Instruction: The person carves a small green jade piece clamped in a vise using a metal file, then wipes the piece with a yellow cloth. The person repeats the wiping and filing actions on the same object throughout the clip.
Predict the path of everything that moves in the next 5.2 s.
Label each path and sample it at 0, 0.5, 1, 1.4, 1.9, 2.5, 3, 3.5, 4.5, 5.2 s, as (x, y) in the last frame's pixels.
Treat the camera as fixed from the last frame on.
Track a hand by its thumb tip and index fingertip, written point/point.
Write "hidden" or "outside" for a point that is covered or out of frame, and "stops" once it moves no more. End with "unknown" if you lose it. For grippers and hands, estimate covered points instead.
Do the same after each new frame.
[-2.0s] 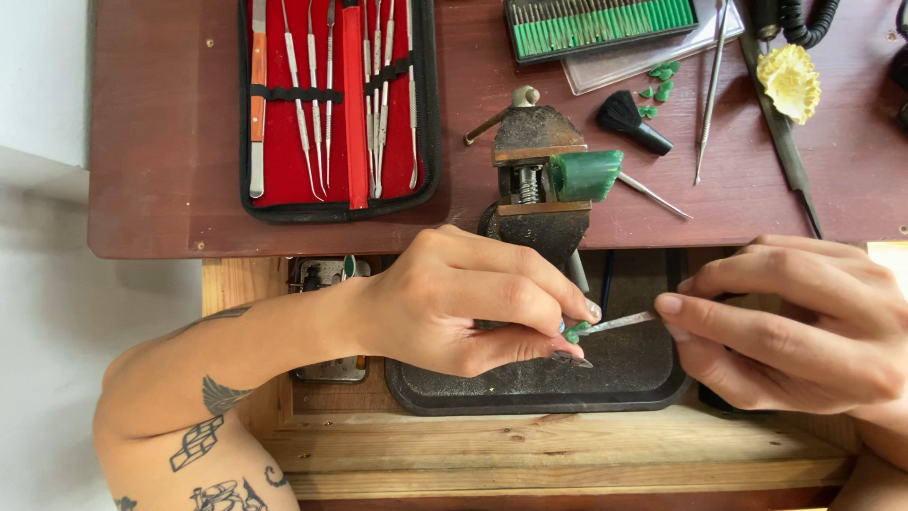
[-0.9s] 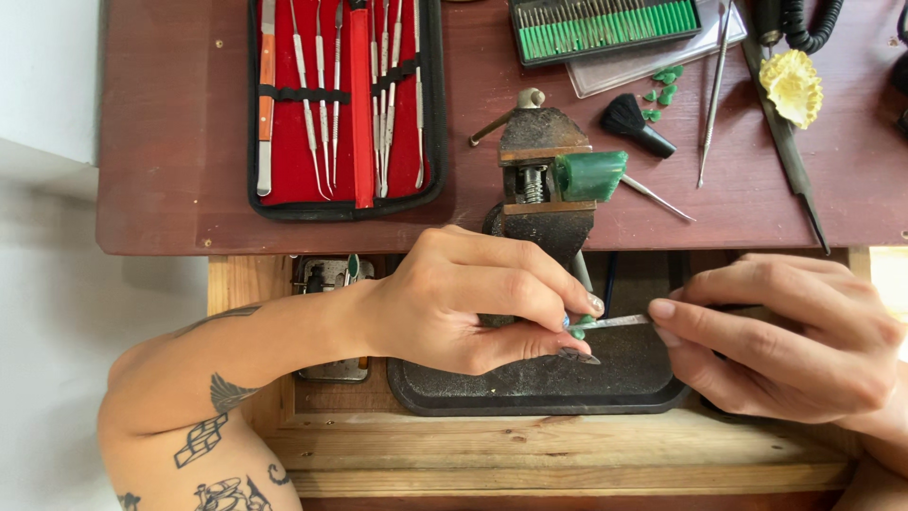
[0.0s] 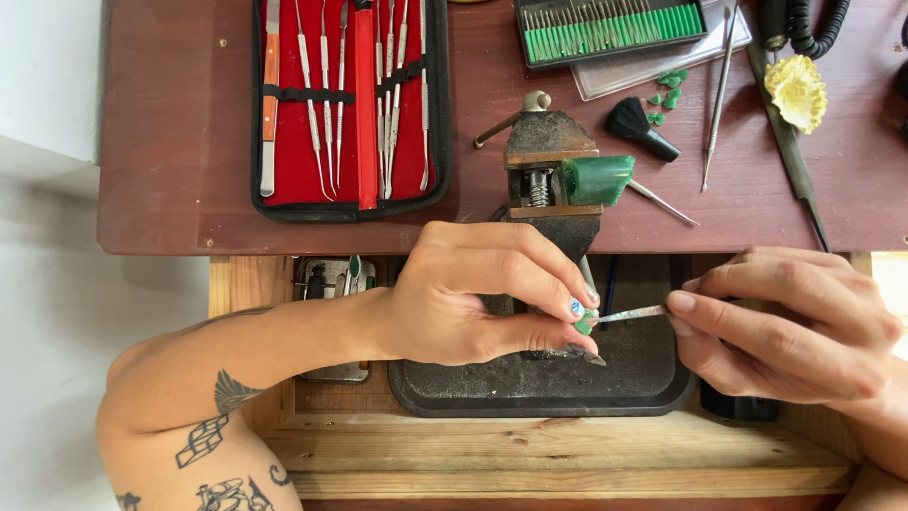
thin metal needle file: (647, 311) (641, 312) (634, 312) (637, 309) (631, 306) (656, 297) (638, 310) (632, 314) (647, 316) (633, 326)
left hand: (580, 348)/(573, 318) (583, 346)/(576, 316) (585, 342)/(577, 312) (584, 341)/(580, 311) (582, 337)/(583, 311) (579, 340)/(580, 318) (581, 339)/(580, 324) (579, 336)/(579, 325) (574, 329)/(585, 321) (570, 346)/(573, 332)
right hand: (687, 313)/(683, 301) (677, 319)/(669, 303) (672, 324)/(665, 304) (677, 314)/(667, 300) (672, 310)/(662, 296) (692, 301)/(692, 284) (681, 316)/(668, 298) (670, 316)/(661, 295) (686, 318)/(681, 304) (678, 334)/(661, 309)

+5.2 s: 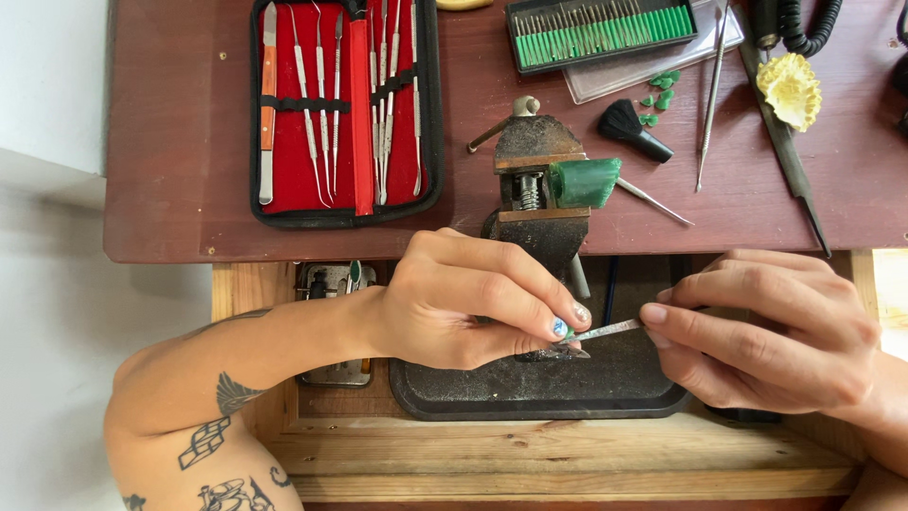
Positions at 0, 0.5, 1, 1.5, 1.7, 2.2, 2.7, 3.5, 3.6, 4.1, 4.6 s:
small green carving piece: (569, 335) (571, 335) (568, 328) (572, 331) (574, 330) (571, 322) (579, 312) (569, 314) stops
thin metal needle file: (623, 326) (621, 329) (618, 323) (619, 333) (607, 330) (646, 310) (648, 302) (636, 314) (636, 312) (623, 317) (608, 316)
left hand: (555, 347)/(559, 333) (561, 333)/(569, 315) (573, 326)/(574, 300) (575, 321)/(587, 299) (576, 321)/(598, 304) (574, 330)/(572, 287) (565, 326)/(573, 315) (570, 317)/(570, 297) (572, 315)/(572, 299) (569, 314)/(572, 297) (573, 317)/(576, 293)
right hand: (667, 334)/(650, 310) (663, 334)/(648, 318) (658, 327)/(646, 313) (663, 344)/(648, 322) (652, 341)/(636, 318) (687, 307)/(679, 293) (685, 300)/(683, 290) (680, 322)/(667, 301) (675, 319)/(666, 301) (661, 329)/(652, 308) (645, 324)/(636, 306)

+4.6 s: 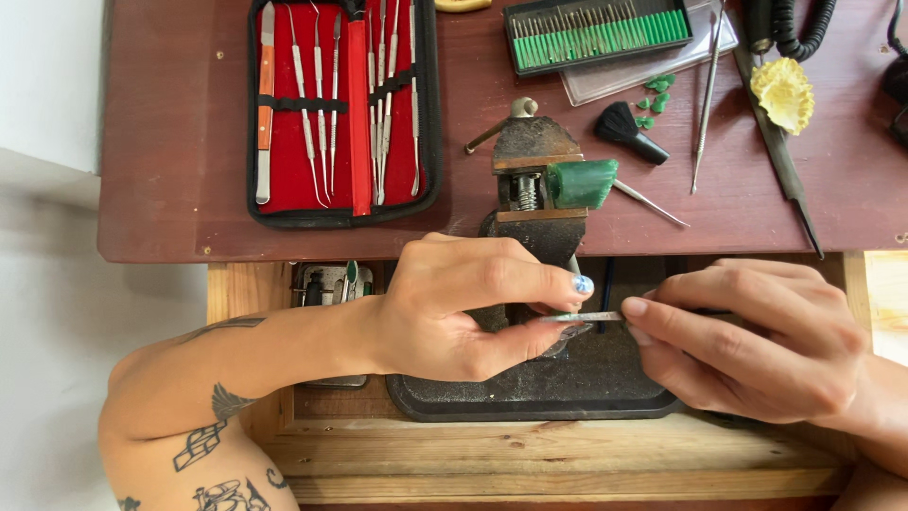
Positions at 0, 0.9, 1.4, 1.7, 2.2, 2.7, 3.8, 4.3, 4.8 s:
thin metal needle file: (606, 317) (647, 298) (646, 304) (636, 312) (623, 311) (615, 314) (637, 300) (650, 299) (627, 307)
left hand: (571, 317)/(575, 293) (563, 314)/(576, 296) (570, 318)/(574, 325) (565, 312)/(577, 283) (564, 308)/(585, 302) (571, 312)/(585, 295) (570, 305)/(570, 311) (565, 312)/(594, 289) (564, 315)/(598, 259)
right hand: (642, 324)/(633, 307) (687, 294)/(681, 277) (688, 297)/(681, 284) (675, 303)/(667, 293) (665, 314)/(648, 297) (658, 318)/(640, 297) (677, 296)/(667, 283) (689, 293)/(684, 276) (665, 304)/(657, 290)

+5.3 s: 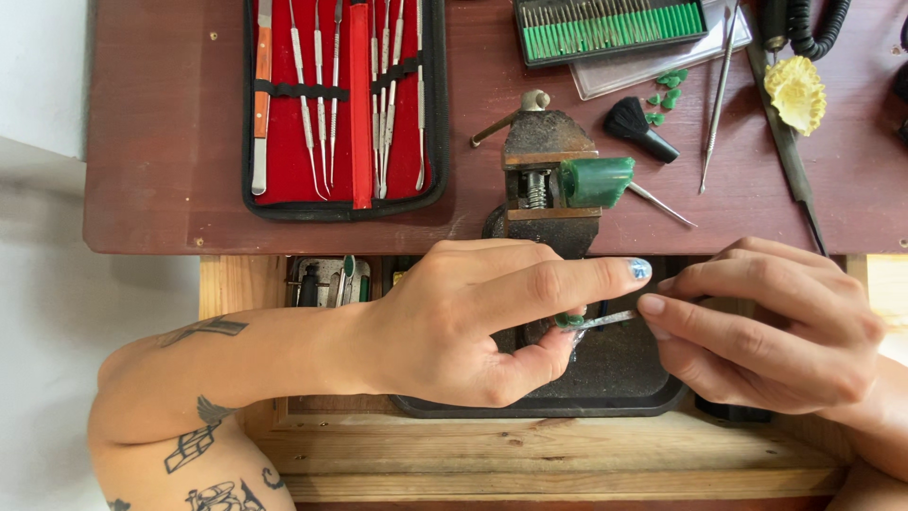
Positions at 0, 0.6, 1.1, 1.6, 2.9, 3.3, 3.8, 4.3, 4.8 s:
small green carving piece: (570, 321) (573, 327) (575, 322) (575, 320) hidden (572, 311) (583, 307) (573, 310) (575, 311)
thin metal needle file: (623, 317) (613, 319) (646, 302) (634, 305) (657, 280) (659, 281) (649, 290) (639, 304) (638, 300)
left hand: (566, 310)/(626, 281) (570, 311)/(627, 288) (574, 308)/(625, 290) (575, 312)/(609, 291) (575, 318)/(589, 326) (579, 319)/(596, 285) (572, 330)/(575, 325) (579, 353)/(566, 326) (580, 347)/(565, 272)
right hand: (664, 323)/(648, 302) (659, 330)/(638, 306) (685, 298)/(679, 287) (670, 295)/(661, 287) (684, 274)/(683, 261) (688, 272)/(688, 259) (682, 279)/(676, 276) (680, 306)/(676, 289) (677, 304)/(671, 287)

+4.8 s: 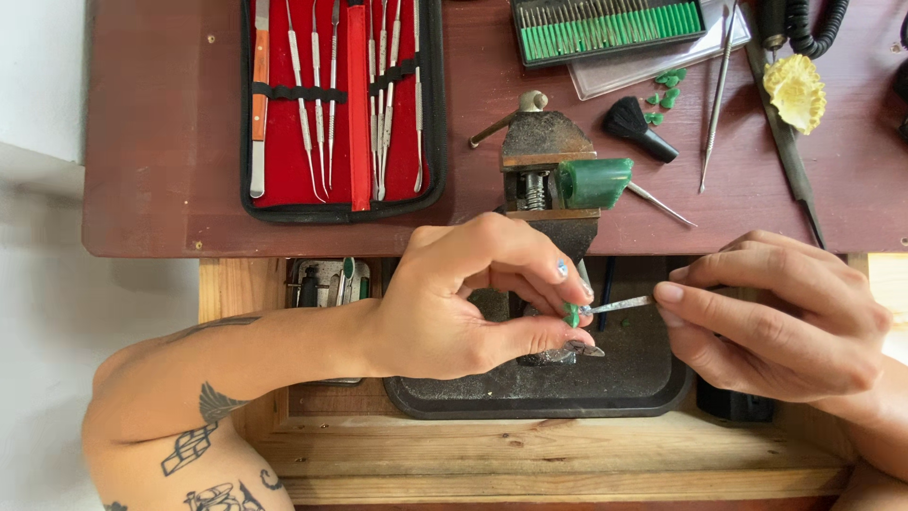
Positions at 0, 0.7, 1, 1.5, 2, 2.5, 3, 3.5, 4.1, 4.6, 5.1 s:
thin metal needle file: (636, 301) (634, 303) (630, 307) (621, 307) (624, 312) (621, 315) (618, 314) (625, 321) (643, 311) (640, 312) (635, 315)
left hand: (577, 350)/(561, 275) (582, 350)/(580, 287) (585, 349)/(578, 286) (591, 343)/(582, 306) (590, 340)/(580, 307) (591, 341)/(582, 312) (593, 339)/(583, 312) (594, 339)/(588, 316) stops
right hand: (675, 305)/(669, 288) (676, 311)/(666, 290) (670, 313)/(659, 293) (662, 317)/(650, 293) (663, 322)/(651, 301) (663, 323)/(649, 301) (664, 326)/(648, 302) (668, 333)/(656, 311) (684, 311)/(674, 300) (679, 302)/(668, 295) (674, 309)/(658, 301)

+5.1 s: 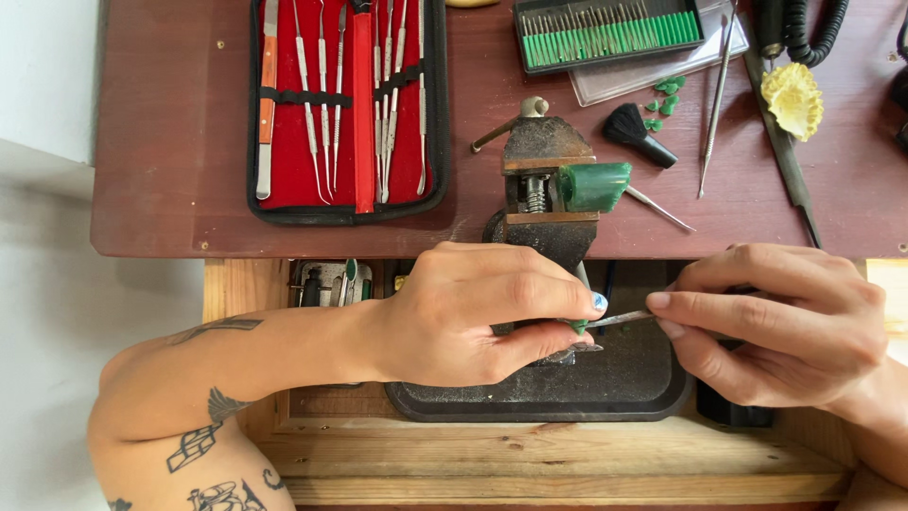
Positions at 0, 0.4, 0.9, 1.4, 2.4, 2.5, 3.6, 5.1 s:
thin metal needle file: (633, 315) (620, 323) (628, 324) (622, 327) (665, 292) (668, 289) (641, 329) (629, 329)
left hand: (589, 333)/(589, 310) (588, 328)/(595, 305) (588, 326)/(600, 307) (590, 326)/(604, 306) (578, 340)/(592, 334) (568, 341)/(592, 332) (587, 361)/(574, 334) (594, 350)/(583, 319)
right hand: (671, 310)/(656, 302) (661, 319)/(642, 311) (674, 331)/(651, 311) (668, 339)/(649, 316) (705, 286)/(701, 273) (705, 285)/(704, 271) (683, 337)/(671, 312) (670, 341)/(654, 315)

